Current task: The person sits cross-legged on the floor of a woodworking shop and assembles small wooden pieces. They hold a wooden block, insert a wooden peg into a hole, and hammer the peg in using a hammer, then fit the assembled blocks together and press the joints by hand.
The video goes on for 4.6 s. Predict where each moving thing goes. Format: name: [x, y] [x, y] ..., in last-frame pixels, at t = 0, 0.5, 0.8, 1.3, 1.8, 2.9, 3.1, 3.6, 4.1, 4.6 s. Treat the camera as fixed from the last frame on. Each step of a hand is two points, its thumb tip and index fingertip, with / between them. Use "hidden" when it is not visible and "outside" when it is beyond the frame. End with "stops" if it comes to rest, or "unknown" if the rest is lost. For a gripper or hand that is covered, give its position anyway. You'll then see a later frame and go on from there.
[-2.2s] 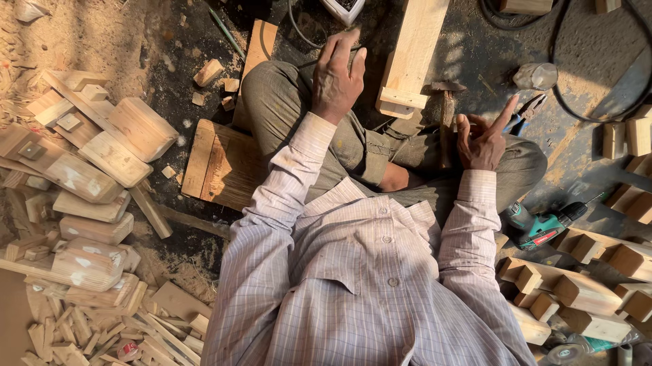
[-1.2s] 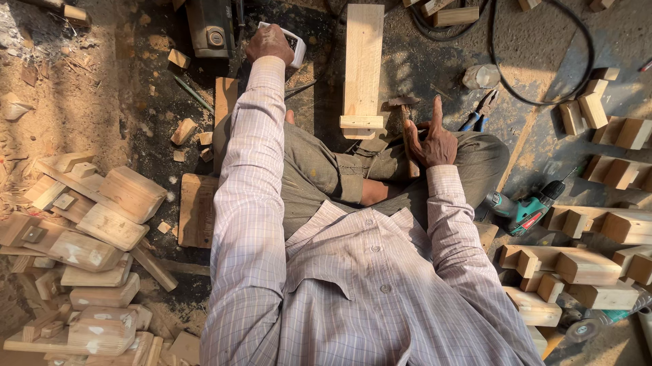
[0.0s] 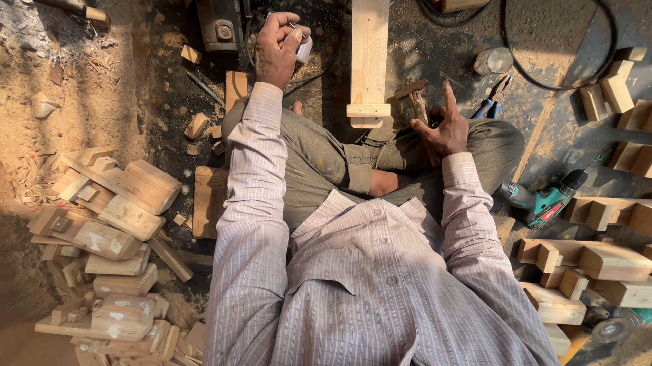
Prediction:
hammer with wooden handle: [420, 112] [448, 126] [452, 128] [455, 134] [457, 139] [480, 142] [479, 142] [477, 143] [473, 142] [452, 151]
left hand: [303, 22]/[299, 5] [367, 106]/[365, 95] [388, 123]/[390, 117] [394, 129]/[397, 123] [390, 135]/[402, 129] [383, 148]/[385, 114] [390, 147]/[395, 120] [397, 145]/[405, 125] stops
right hand: [408, 119]/[450, 71] [437, 144]/[476, 110] [443, 145]/[476, 113] [446, 151]/[480, 119] [449, 155]/[483, 124] [493, 156]/[479, 143] [494, 156]/[471, 141] [484, 159]/[473, 144] [473, 163]/[473, 142] [448, 176]/[468, 156]

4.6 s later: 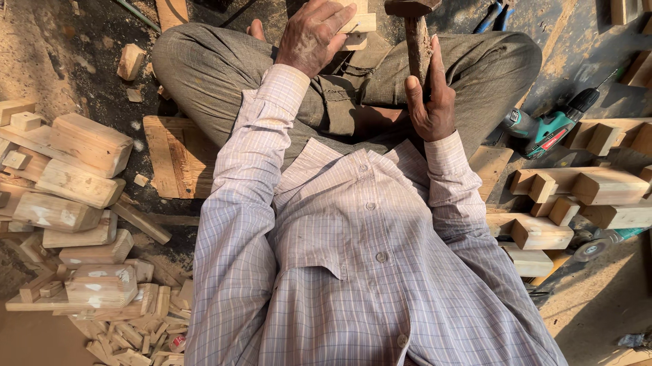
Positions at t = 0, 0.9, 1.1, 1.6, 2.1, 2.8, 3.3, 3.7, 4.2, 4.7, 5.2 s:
hammer with wooden handle: [417, 39] [402, 61] [393, 50] [419, 59] [429, 86] [427, 86] [376, 56] [391, 62] [425, 42] [420, 39] [436, 29]
left hand: [344, 34]/[349, 8] [343, 37]/[350, 11] [342, 39]/[348, 12] [339, 41]/[344, 13] [340, 39]/[344, 14] [342, 44]/[345, 15] [342, 43]/[347, 15] [336, 39]/[345, 15] [310, 51]/[315, 4] [318, 47]/[322, 15] outside
right hand: [410, 79]/[440, 44] [395, 89]/[427, 56] [392, 87]/[420, 50] [406, 92]/[438, 59] [422, 103]/[453, 84] [418, 101]/[453, 93] [390, 97]/[403, 60] [391, 88]/[416, 52] [417, 80]/[440, 47] [411, 75]/[435, 43] [426, 67]/[442, 32]

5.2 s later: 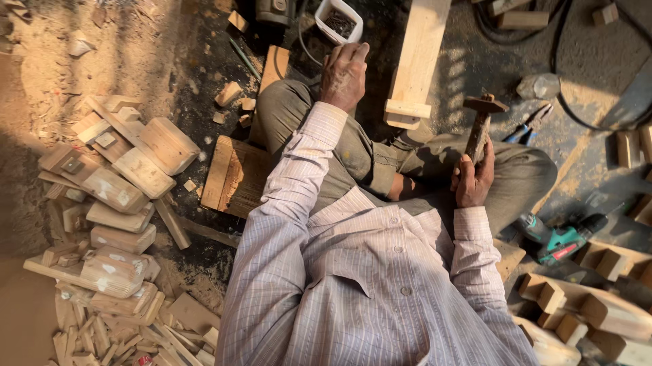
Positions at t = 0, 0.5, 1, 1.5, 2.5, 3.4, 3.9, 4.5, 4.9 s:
hammer with wooden handle: [480, 130] [490, 114] [491, 119] [493, 111] [489, 127] [485, 141] stops
left hand: [367, 64]/[369, 43] [354, 5]/outside [349, 14]/[345, 16] [352, 15]/[351, 9] [367, 22]/outside [375, 84]/[380, 71] [388, 103]/[385, 95] [403, 115]/[402, 113] [396, 117]/[408, 113]
right hand: [466, 157]/[484, 133] [474, 138]/[490, 117] [475, 141]/[492, 121] [474, 133]/[494, 110] [474, 149]/[493, 127] [470, 162]/[487, 140] [467, 169]/[491, 149] stops

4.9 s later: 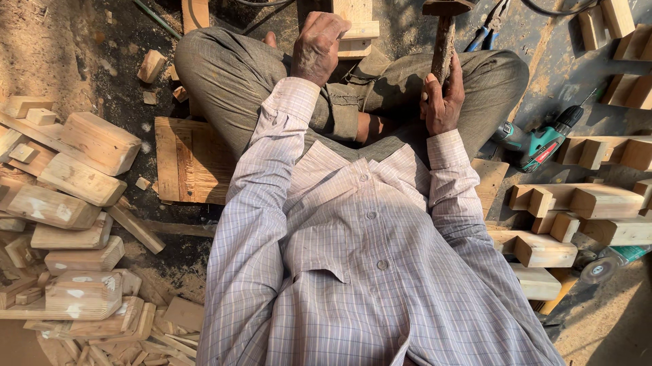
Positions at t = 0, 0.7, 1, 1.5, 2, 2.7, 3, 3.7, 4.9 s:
hammer with wooden handle: [443, 41] [444, 47] [443, 45] [442, 44] [409, 46] [450, 46] [431, 45] [415, 42] [385, 43]
left hand: [336, 34]/[347, 23] [334, 40]/[342, 12] [337, 36]/[344, 10] [337, 30]/[346, 8] [336, 34]/[343, 14] [338, 30]/[344, 9] stops
right hand: [431, 77]/[454, 48] [431, 72]/[453, 43] [431, 68]/[452, 39] [431, 66]/[450, 36] [407, 62]/[427, 33] [422, 52]/[454, 11] [417, 54]/[443, 12] [400, 61]/[424, 21] [393, 74]/[407, 36]

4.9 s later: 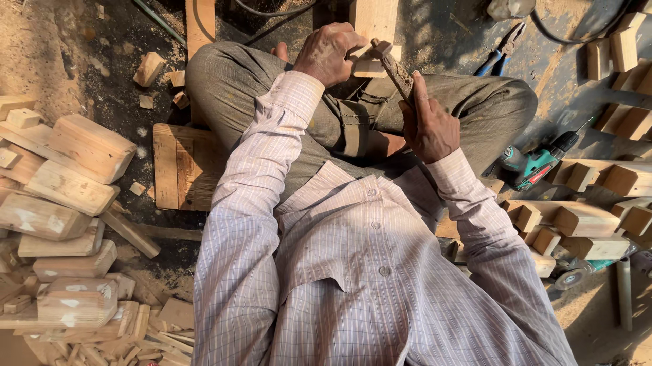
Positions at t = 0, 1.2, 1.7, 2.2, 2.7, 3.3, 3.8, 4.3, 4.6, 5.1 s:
hammer with wooden handle: [395, 71] [429, 70] [426, 79] [423, 86] stops
pale wooden block assembly with crosspiece: [375, 22] [389, 83] [422, 125] [461, 155] [483, 191] [519, 271] [564, 259] [615, 245] stops
left hand: [351, 62]/[362, 43] [386, 55]/[379, 49] [421, 89]/[422, 81] [434, 202]/[437, 164] [431, 234]/[445, 201] [424, 192]/[427, 181] [424, 185]/[428, 178] [436, 185]/[436, 174] [410, 167]/[420, 159] [228, 172]/[202, 163]
right hand: [404, 112]/[422, 78] [410, 103]/[473, 68] [443, 125]/[412, 90] [447, 177]/[513, 157] [481, 221]/[509, 210] [532, 277]/[535, 299] unknown

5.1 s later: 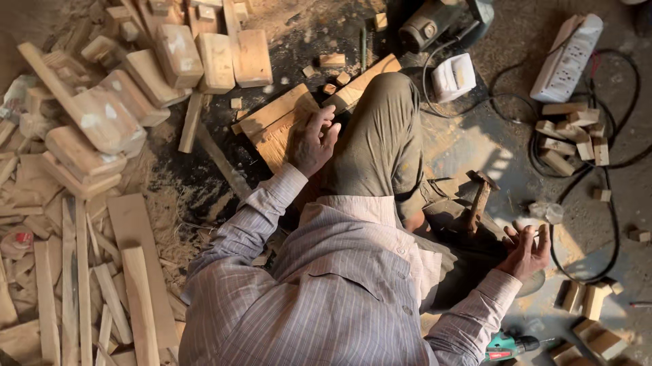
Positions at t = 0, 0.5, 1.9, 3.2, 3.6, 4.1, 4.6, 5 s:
wooden block assembly with white patches: [97, 114] [97, 114] [304, 43] [443, 175] [449, 173] [449, 182] [493, 192] [490, 192]
left hand: [336, 126]/[331, 106] [254, 94]/[228, 85] [273, 108]/[285, 64] [387, 207]/[405, 149] [391, 208]/[406, 147] [397, 216]/[419, 152] [446, 164]/[483, 159] [436, 148]/[487, 136]
right hand: [533, 228]/[546, 221] [471, 197]/[510, 189] [495, 176]/[529, 168] [511, 156]/[563, 163] [497, 180]/[537, 171] [523, 200]/[569, 209] [547, 252]/[537, 222] [515, 243]/[551, 215]

